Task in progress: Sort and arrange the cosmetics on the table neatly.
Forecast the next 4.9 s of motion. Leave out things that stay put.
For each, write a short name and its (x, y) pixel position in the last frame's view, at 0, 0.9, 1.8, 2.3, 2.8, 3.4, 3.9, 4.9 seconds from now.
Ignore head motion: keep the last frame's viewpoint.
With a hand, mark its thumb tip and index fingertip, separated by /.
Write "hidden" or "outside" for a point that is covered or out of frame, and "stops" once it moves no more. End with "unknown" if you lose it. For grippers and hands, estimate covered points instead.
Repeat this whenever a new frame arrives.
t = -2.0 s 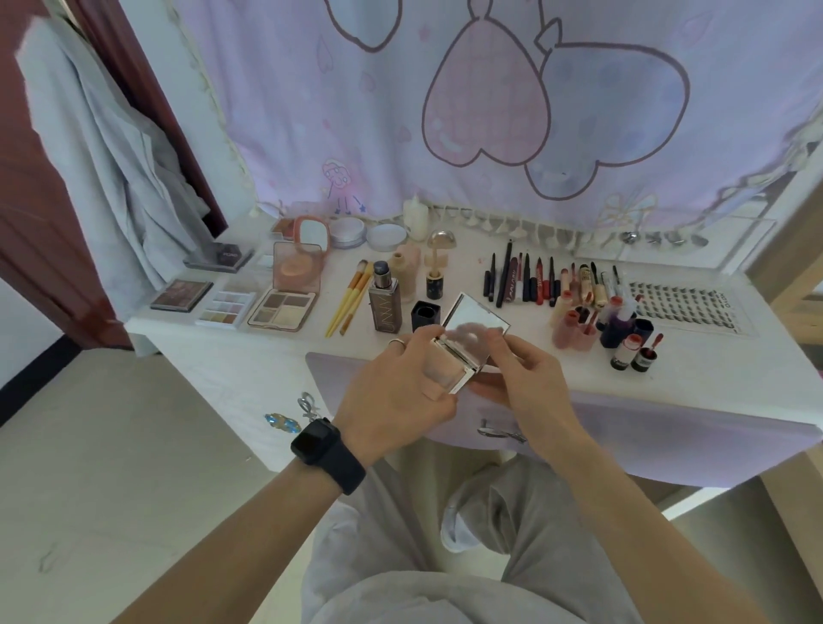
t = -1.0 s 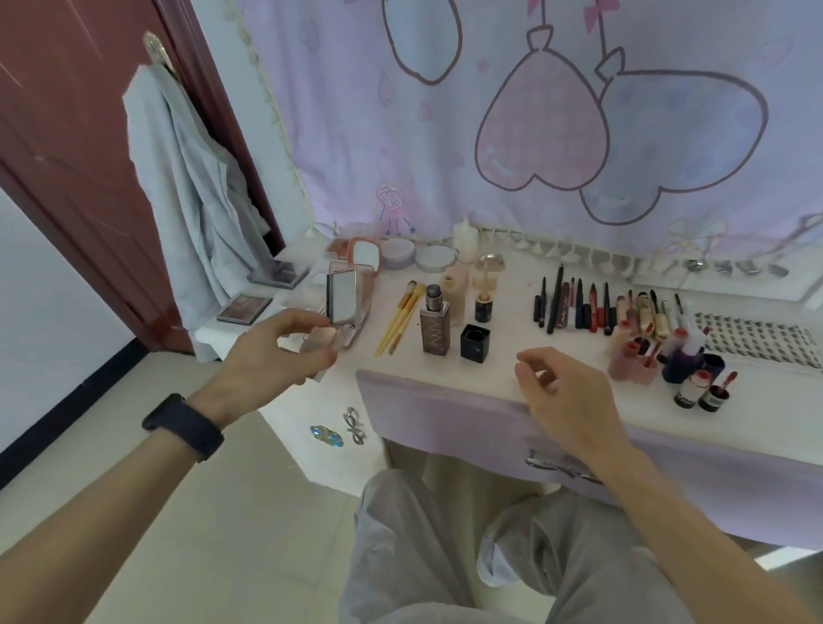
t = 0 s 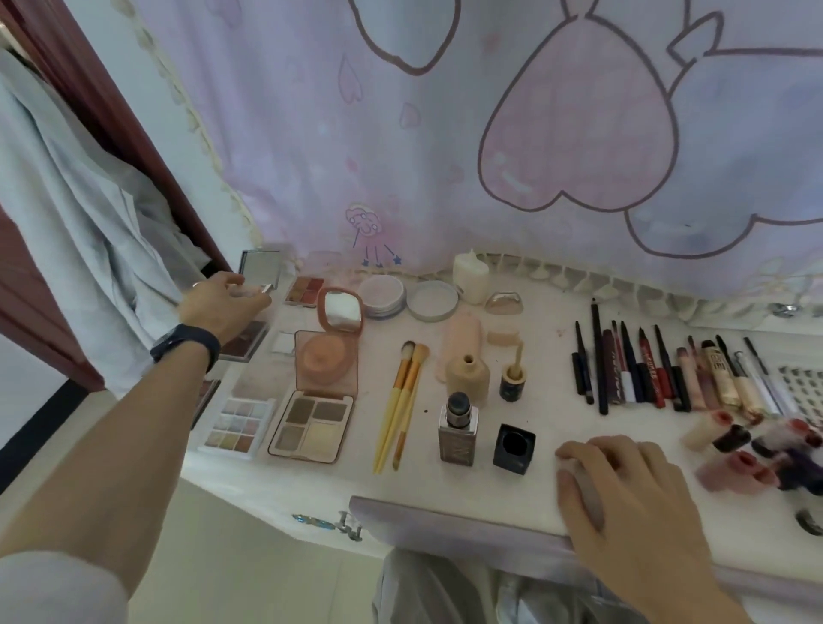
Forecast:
rectangular mirrored powder compact with black interior: (240, 340) (240, 340) (240, 340) (241, 342) (221, 290) (555, 405) (700, 603) outside
left hand: (269, 295)/(244, 283) (280, 296)/(258, 289) (273, 333)/(242, 324) (271, 334)/(241, 326) (253, 284)/(198, 263) (601, 456)/(519, 284) outside/(679, 489) outside/(650, 508)
right hand: (567, 480)/(564, 458) (571, 480)/(561, 449) (571, 481)/(559, 441) (572, 480)/(560, 442) (572, 481)/(558, 441) (672, 437)/(616, 437) (710, 566)/(674, 530) outside/(615, 538)

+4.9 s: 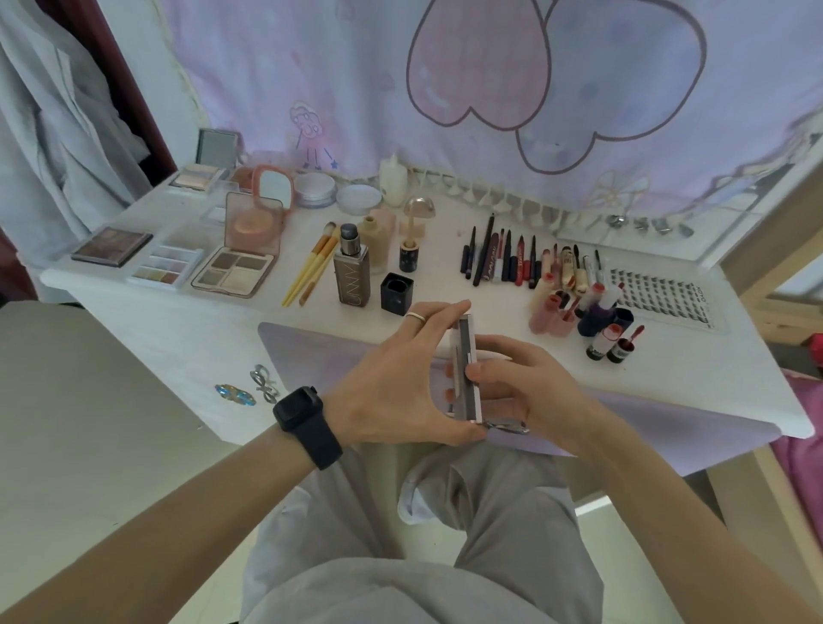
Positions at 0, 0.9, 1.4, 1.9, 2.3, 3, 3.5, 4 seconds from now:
rectangular mirrored powder compact with black interior: (465, 369) (475, 364) (473, 334) (469, 340) (466, 347) (456, 332) (430, 349) (427, 362)
left hand: (486, 432)/(471, 305) (492, 416)/(475, 310) (478, 350)/(466, 277) (479, 346)/(464, 272) (475, 347)/(460, 282) (449, 340)/(448, 297) (444, 397)/(393, 293) (434, 425)/(406, 322)
right hand: (466, 369)/(452, 341) (482, 363)/(453, 356) (476, 339)/(468, 294) (472, 343)/(447, 305) (472, 349)/(442, 322) (483, 334)/(465, 325) (482, 332)/(461, 352) (455, 335)/(435, 358)

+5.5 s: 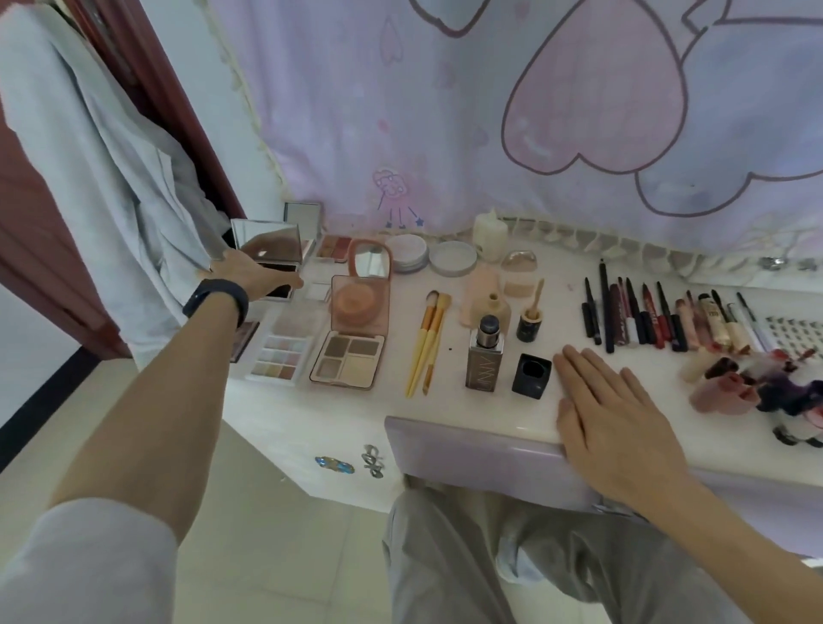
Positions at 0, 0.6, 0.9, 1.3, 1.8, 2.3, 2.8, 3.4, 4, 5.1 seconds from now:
brown nine-pan eyeshadow palette with clear lid: (242, 341) (242, 341) (242, 341) (226, 337) (235, 321) (572, 458) (675, 501) (653, 493) (657, 485) (664, 452)
left hand: (302, 282)/(233, 260) (300, 286)/(262, 280) (251, 281)/(217, 280) (251, 345)/(220, 326) (262, 323)/(215, 295) (559, 476)/(532, 363) (679, 526)/(624, 411) (680, 541)/(643, 407) (664, 513)/(620, 405) (645, 412)/(648, 421)
right hand: (569, 400)/(562, 355) (567, 399)/(563, 359) (569, 399)/(563, 354) (565, 398)/(561, 353) (566, 396)/(561, 352) (646, 431)/(594, 426) (671, 478)/(649, 482) (641, 476)/(624, 449) (651, 459)/(604, 450) (654, 448)/(621, 400)

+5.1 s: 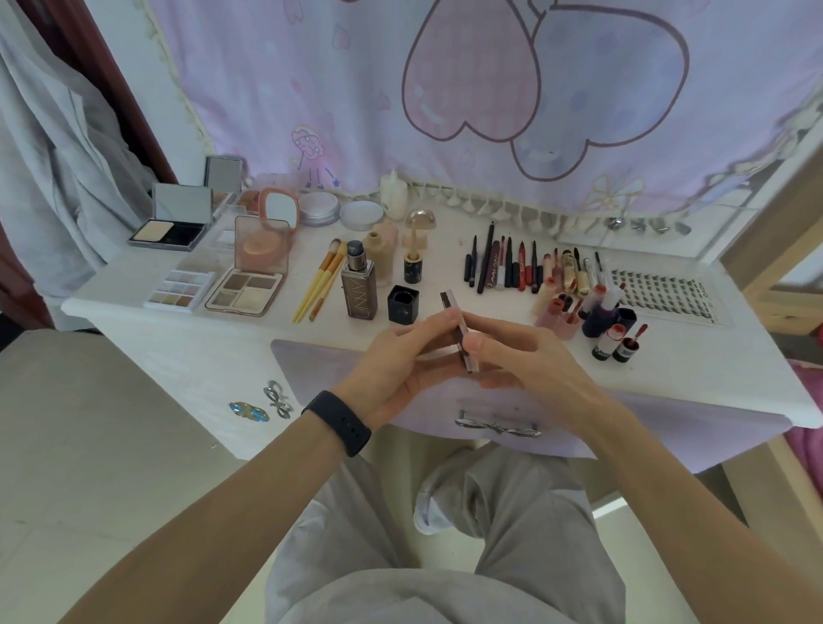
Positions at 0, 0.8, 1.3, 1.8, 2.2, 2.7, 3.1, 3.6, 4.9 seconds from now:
brown nine-pan eyeshadow palette with clear lid: (459, 332) (468, 334) (463, 341) (482, 327) (470, 337) (467, 333) (447, 349) (452, 357) (111, 270)
left hand: (461, 311)/(475, 327) (472, 320)/(460, 316) (472, 297)/(479, 343) (481, 305)/(469, 317) (480, 303)/(477, 331) (470, 305)/(478, 333) (422, 330)/(441, 335) (472, 388)/(449, 341) (146, 267)/(98, 255)
right hand: (463, 338)/(455, 310) (477, 339)/(464, 311) (476, 344)/(481, 325) (485, 321)/(483, 313) (468, 359)/(477, 325) (482, 337)/(478, 298) (480, 293)/(463, 304) (475, 292)/(459, 318) (438, 332)/(450, 304)

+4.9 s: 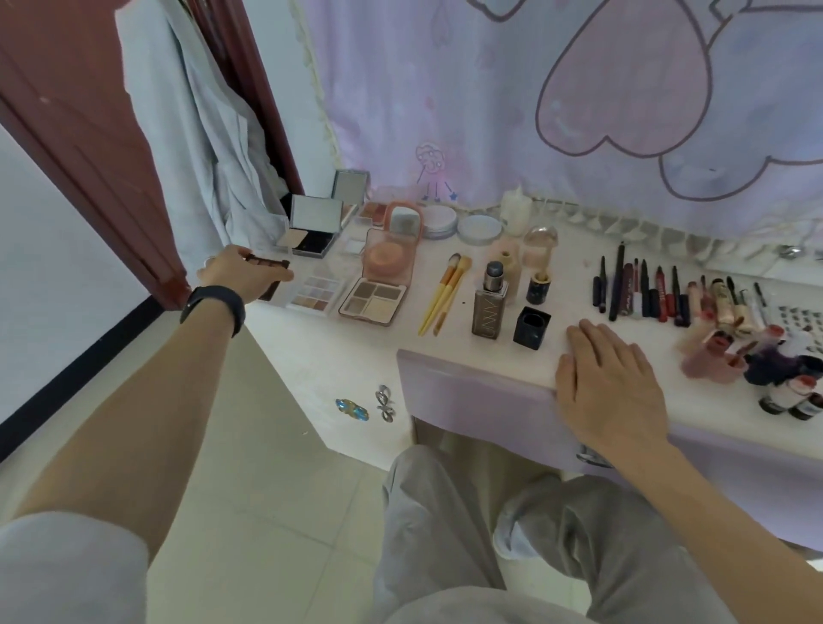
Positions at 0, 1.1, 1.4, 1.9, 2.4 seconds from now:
left hand: (291, 271)/(253, 258) (290, 280)/(261, 265) (288, 281)/(260, 263) (438, 325)/(445, 297) (621, 397)/(614, 355)
right hand: (567, 359)/(576, 329) (569, 360)/(579, 330) (567, 359)/(577, 327) (588, 376)/(589, 348) (669, 431)/(658, 397)

